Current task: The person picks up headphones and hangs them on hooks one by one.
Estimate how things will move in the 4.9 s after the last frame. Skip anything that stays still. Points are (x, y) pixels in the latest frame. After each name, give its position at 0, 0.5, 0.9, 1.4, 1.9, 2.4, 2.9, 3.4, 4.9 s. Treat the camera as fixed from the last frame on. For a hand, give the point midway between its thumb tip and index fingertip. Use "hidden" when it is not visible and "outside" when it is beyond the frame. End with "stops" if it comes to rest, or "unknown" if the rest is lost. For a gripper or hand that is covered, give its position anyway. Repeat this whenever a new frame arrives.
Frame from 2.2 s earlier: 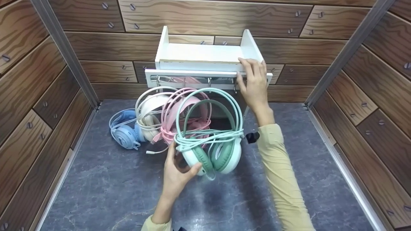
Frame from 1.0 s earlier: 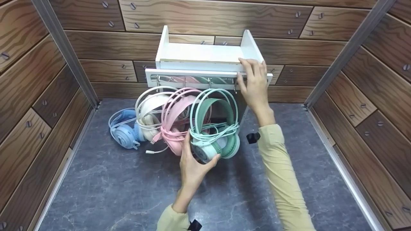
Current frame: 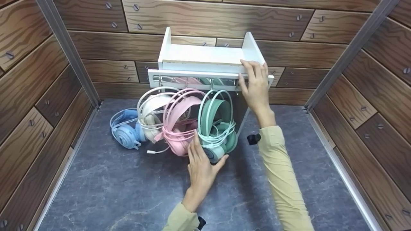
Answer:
light blue headphones: (127, 130) (127, 130) (127, 130) (127, 130) (127, 130) (127, 127) (128, 127) (127, 127) (111, 146)
left hand: (218, 146) (218, 146) (204, 147) (174, 144) (138, 134) (126, 133) (128, 136) (135, 136) (113, 161)

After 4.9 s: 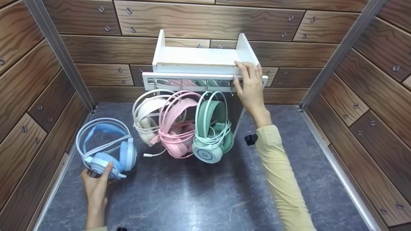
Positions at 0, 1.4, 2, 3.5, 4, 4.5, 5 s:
light blue headphones: (107, 150) (120, 166) (143, 165) (240, 149) (254, 142) (258, 136) (258, 133)
left hand: (110, 166) (120, 186) (141, 188) (223, 166) (243, 159) (251, 152) (254, 148)

